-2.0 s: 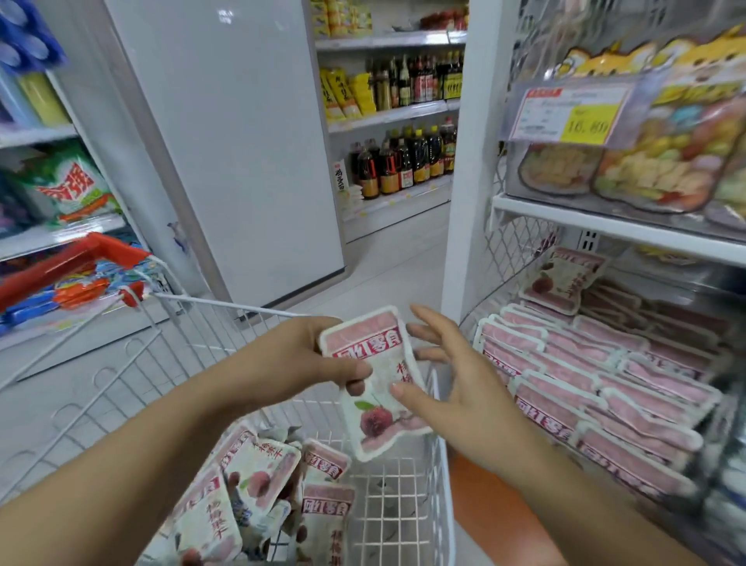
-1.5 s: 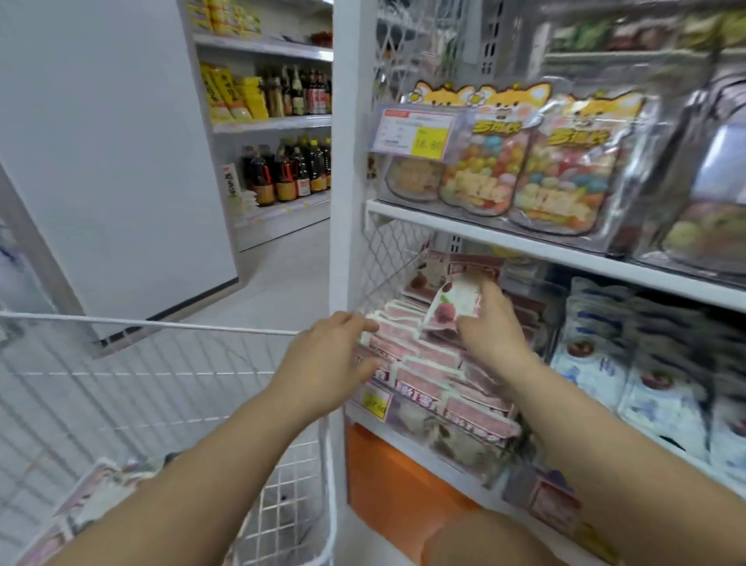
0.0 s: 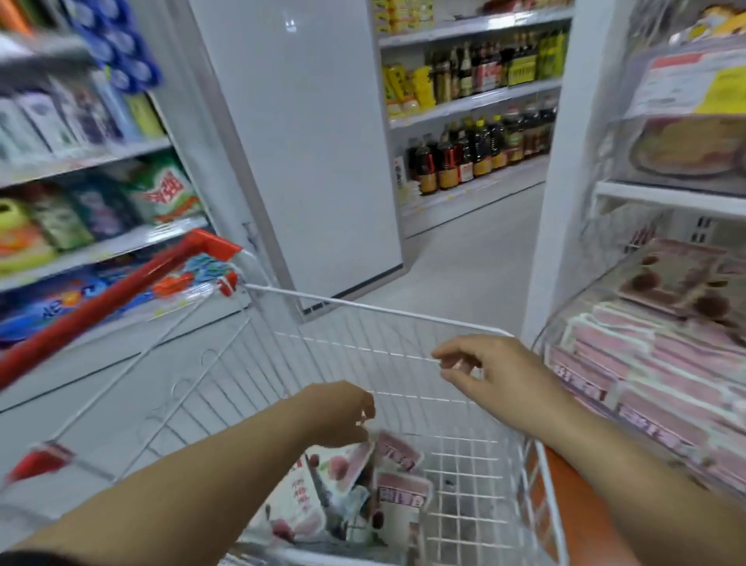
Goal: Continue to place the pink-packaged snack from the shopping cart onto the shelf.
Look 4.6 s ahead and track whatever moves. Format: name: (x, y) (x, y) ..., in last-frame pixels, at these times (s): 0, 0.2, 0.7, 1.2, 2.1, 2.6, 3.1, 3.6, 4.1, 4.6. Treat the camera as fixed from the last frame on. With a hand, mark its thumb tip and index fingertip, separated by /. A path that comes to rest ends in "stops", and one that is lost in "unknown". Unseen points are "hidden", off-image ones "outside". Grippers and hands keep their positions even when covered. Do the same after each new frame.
pink dried bayberry packet: (396, 513) (396, 513) (408, 500) (510, 392) outside outside outside stops
left hand: (367, 432)/(373, 412) (380, 458)/(391, 441) (414, 468)/(406, 459) (492, 339)/(480, 342) (609, 385)/(625, 351) (605, 389)/(622, 352) (603, 388)/(619, 355) (603, 386)/(617, 352) (363, 414)/(369, 400) (327, 476)/(348, 427)
right hand: (443, 376)/(430, 363) (441, 378)/(429, 363) (443, 376)/(430, 360) (518, 450)/(494, 394) outside outside (685, 338)/(680, 308) (686, 335)/(687, 304) (412, 380)/(405, 361) (410, 421)/(403, 397)

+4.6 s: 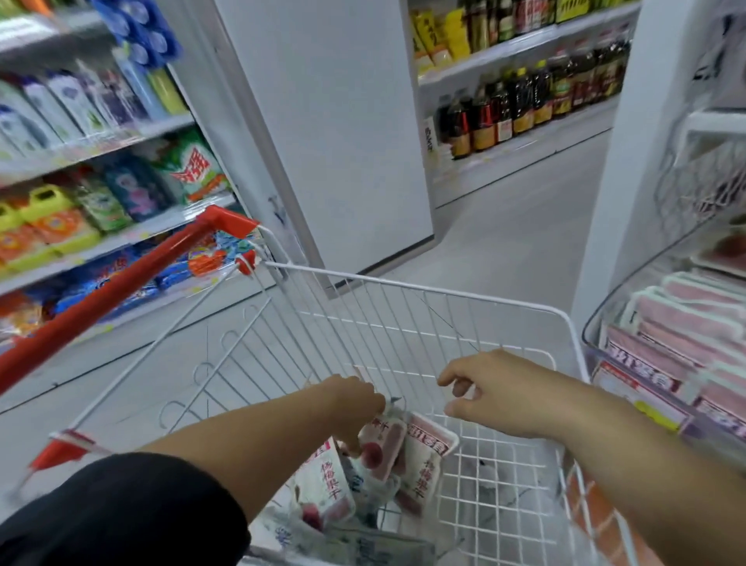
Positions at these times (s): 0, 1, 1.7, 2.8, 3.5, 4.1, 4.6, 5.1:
pink dried bayberry packet: (379, 443) (535, 382) outside outside (741, 268) stops
pink dried bayberry packet: hidden hidden hidden hidden (389, 449) (390, 451) (414, 346) (571, 280)
left hand: (353, 458)/(375, 408) (492, 326)/(488, 344) (725, 273)/(712, 263) (602, 363)/(606, 332) (441, 359)/(443, 339) (392, 425)/(403, 409) (384, 309)/(369, 317) (493, 313)/(500, 309)
right hand: (440, 408)/(432, 382) (568, 375)/(560, 356) (731, 405)/(701, 376) (703, 271)/(745, 253) (512, 332)/(501, 318) (455, 357)/(445, 342) (477, 335)/(464, 321) (549, 322)/(587, 252)

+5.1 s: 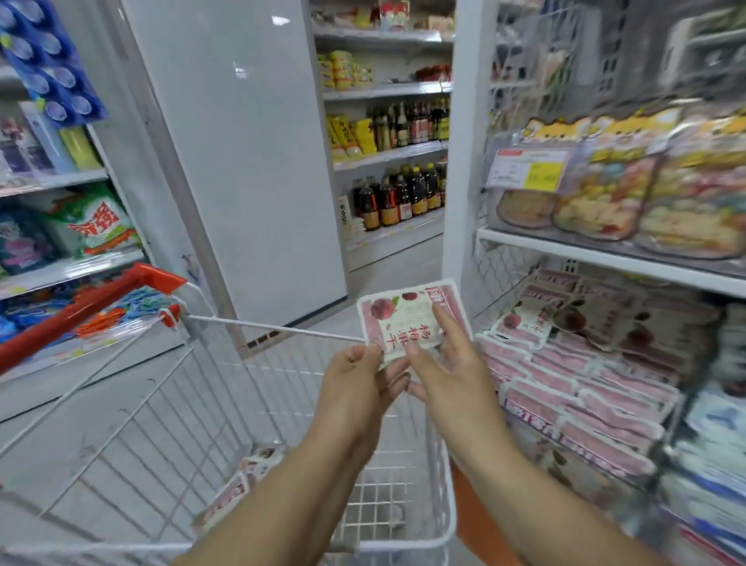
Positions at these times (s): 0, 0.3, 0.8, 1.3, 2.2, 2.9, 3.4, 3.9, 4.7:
pink dried bayberry packet: (413, 320) (499, 312) (593, 324) (582, 329) (599, 308) (588, 319) (580, 326) stops
pink dried bayberry packet: (276, 472) (276, 472) (276, 472) (276, 472) (276, 472) (276, 472) (288, 477) (308, 372) (570, 325)
left hand: (377, 347)/(383, 345) (461, 363)/(461, 368) (479, 391)/(483, 361) (478, 391)/(485, 361) (474, 387)/(478, 360) (291, 449)/(308, 434) (293, 469)/(297, 464) (267, 353)/(276, 359) (532, 360)/(540, 365)
right hand: (409, 349)/(427, 304) (497, 337)/(519, 294) (619, 337)/(604, 296) (599, 343)/(595, 317) (540, 333)/(538, 302) (360, 388)/(350, 376) (360, 395)/(351, 380) (382, 365)/(374, 355) (568, 339)/(586, 303)

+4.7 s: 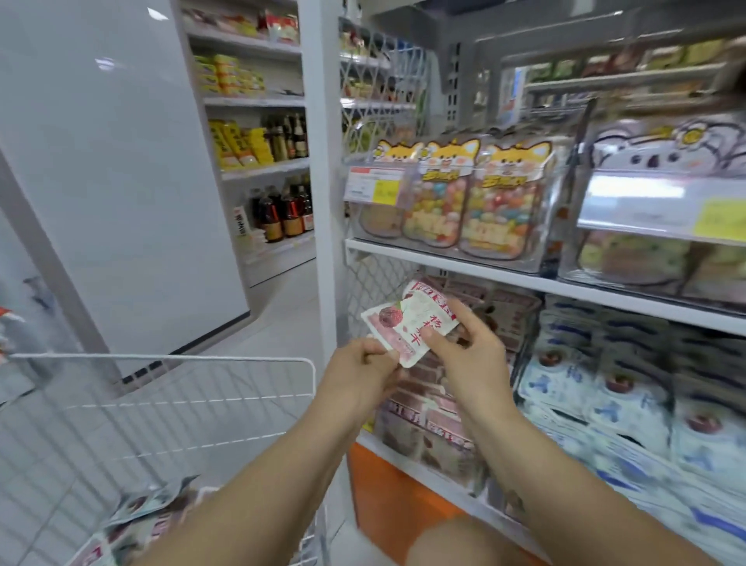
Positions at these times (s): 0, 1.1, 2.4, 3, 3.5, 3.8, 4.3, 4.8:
pink dried bayberry packet: (410, 323) (502, 328) hidden hidden hidden (497, 341) stops
pink dried bayberry packet: (196, 508) (196, 508) (196, 508) (219, 535) (219, 480) (205, 422) (376, 335) (398, 323)
left hand: (396, 357)/(401, 361) (494, 356)/(477, 332) (185, 469)/(193, 446) (210, 556)/(240, 491) (217, 500)/(216, 472) (211, 430)/(207, 411) (361, 336)/(340, 315) (384, 355)/(399, 326)
right hand: (424, 335)/(438, 302) (493, 346)/(495, 314) (241, 410)/(236, 398) (243, 409)/(239, 391) (249, 412)/(240, 403) (252, 437)/(225, 402) (383, 361)/(387, 312) (397, 338)/(403, 320)

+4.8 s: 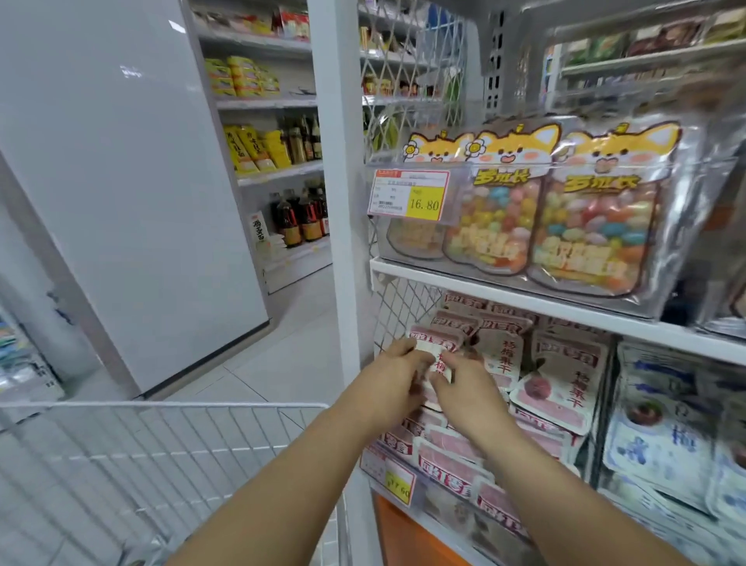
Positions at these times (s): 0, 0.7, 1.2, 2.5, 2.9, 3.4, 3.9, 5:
pink dried bayberry packet: outside outside outside outside outside (202, 476) (487, 402) (482, 380)
left hand: (417, 394)/(434, 358) (398, 380)/(423, 353) (127, 512)/(165, 474) outside/(48, 553) outside/(49, 561) (191, 485)/(196, 447) (466, 423)/(448, 374) (446, 395)/(445, 350)
right hand: (432, 373)/(438, 348) (434, 379)/(443, 351) (229, 481)/(217, 468) outside outside (237, 479)/(223, 441) (472, 429)/(478, 365) (476, 402)/(489, 367)

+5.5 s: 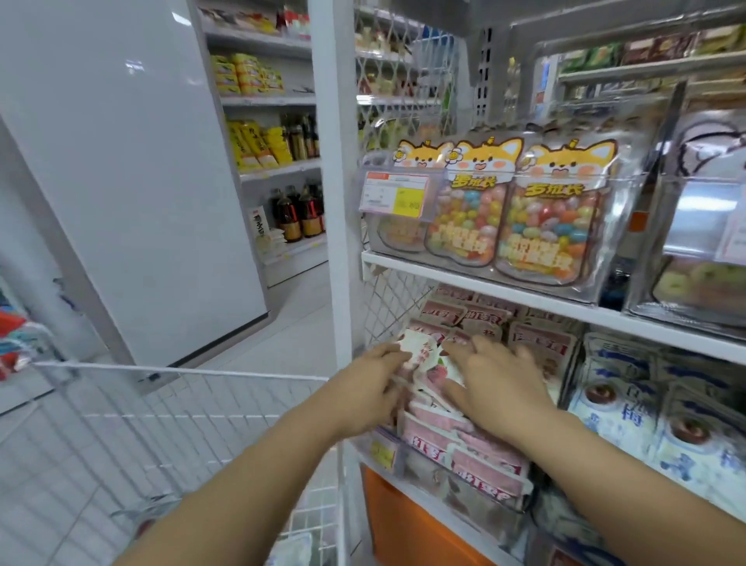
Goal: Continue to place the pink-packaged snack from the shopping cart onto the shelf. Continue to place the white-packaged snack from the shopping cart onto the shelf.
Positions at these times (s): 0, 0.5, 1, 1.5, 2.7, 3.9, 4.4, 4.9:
pink dried bayberry packet: outside outside outside (155, 520) (451, 384) (512, 398) stops
left hand: (400, 382)/(411, 347) (163, 513)/(181, 487) outside (140, 508)/(122, 515) (456, 391)/(426, 359) (492, 388)/(476, 352) (231, 495)/(243, 467) outside
right hand: (432, 375)/(439, 340) (242, 452)/(230, 435) (268, 495)/(257, 464) (241, 472)/(232, 451) (461, 398)/(472, 402) (526, 425)/(539, 373) (295, 455)/(285, 438) (295, 454)/(283, 442)

